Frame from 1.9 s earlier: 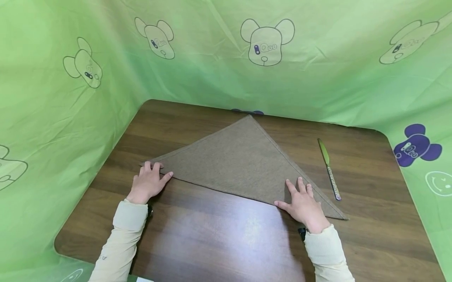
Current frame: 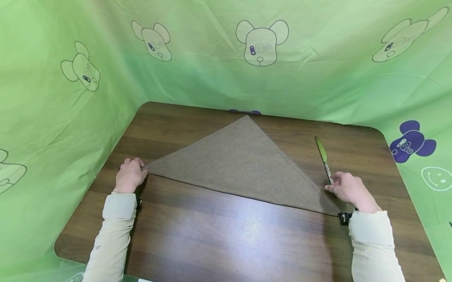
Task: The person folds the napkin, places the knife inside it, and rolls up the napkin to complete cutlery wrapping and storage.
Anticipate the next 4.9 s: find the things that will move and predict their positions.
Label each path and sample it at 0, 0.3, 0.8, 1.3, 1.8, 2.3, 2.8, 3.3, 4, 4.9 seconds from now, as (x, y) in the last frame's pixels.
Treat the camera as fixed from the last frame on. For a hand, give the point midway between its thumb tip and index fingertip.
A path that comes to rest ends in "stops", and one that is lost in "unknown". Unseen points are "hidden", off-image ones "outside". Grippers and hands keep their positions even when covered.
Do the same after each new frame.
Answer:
table knife with patterned handle: (326, 164) (326, 164) (325, 165) (325, 166) (326, 167) (327, 168) (326, 166) (322, 165) (303, 163) (273, 165)
left hand: (148, 169) (164, 168) (178, 171) (178, 171) (181, 172) (183, 173) (187, 173) (187, 172) (185, 171) (182, 170)
right hand: (336, 183) (338, 179) (339, 179) (336, 179) (337, 178) (338, 178) (337, 177) (332, 175) (315, 172) (290, 174)

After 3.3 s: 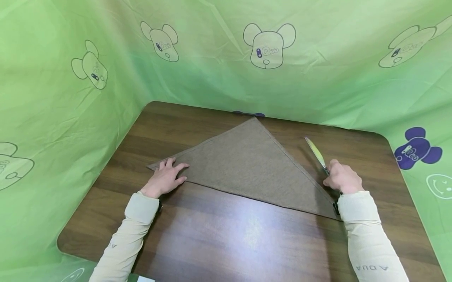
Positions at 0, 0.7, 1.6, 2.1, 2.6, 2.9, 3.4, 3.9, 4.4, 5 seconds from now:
table knife with patterned handle: (326, 168) (306, 166) (276, 167) (267, 175) (257, 182) (252, 185) (249, 188) stops
right hand: (335, 179) (318, 175) (293, 177) (284, 184) (274, 188) (269, 190) (263, 192) (265, 194) (270, 194) (320, 200)

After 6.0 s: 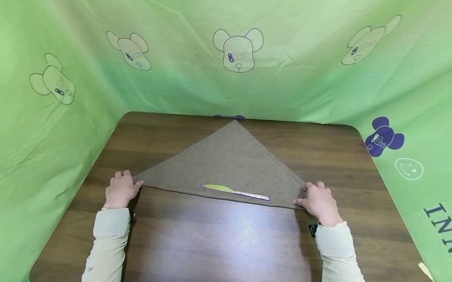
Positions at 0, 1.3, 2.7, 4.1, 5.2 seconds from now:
left hand: (138, 181) (135, 170) (140, 171) (157, 160) (184, 154)
right hand: (306, 198) (301, 197) (291, 196) (291, 196) unknown

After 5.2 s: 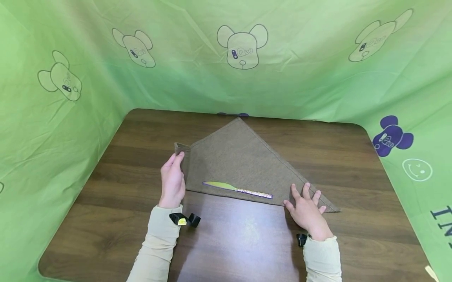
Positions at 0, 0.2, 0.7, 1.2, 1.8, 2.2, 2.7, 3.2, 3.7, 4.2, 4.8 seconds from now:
left hand: (187, 152) (192, 151) (206, 151) (223, 153) (235, 158) (240, 161) (250, 170) (254, 178) (256, 183) (258, 187) (256, 196)

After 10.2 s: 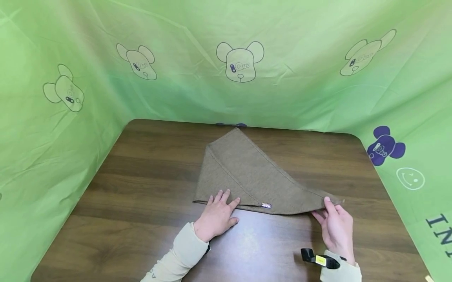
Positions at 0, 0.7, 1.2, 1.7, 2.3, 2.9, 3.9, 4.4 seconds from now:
left hand: (243, 211) (241, 211) (240, 211) (239, 211) (239, 211) (239, 212) (230, 198) (223, 188)
right hand: (328, 198) (317, 186) (304, 181) (292, 176) (279, 167) (263, 167) (251, 173) (240, 184)

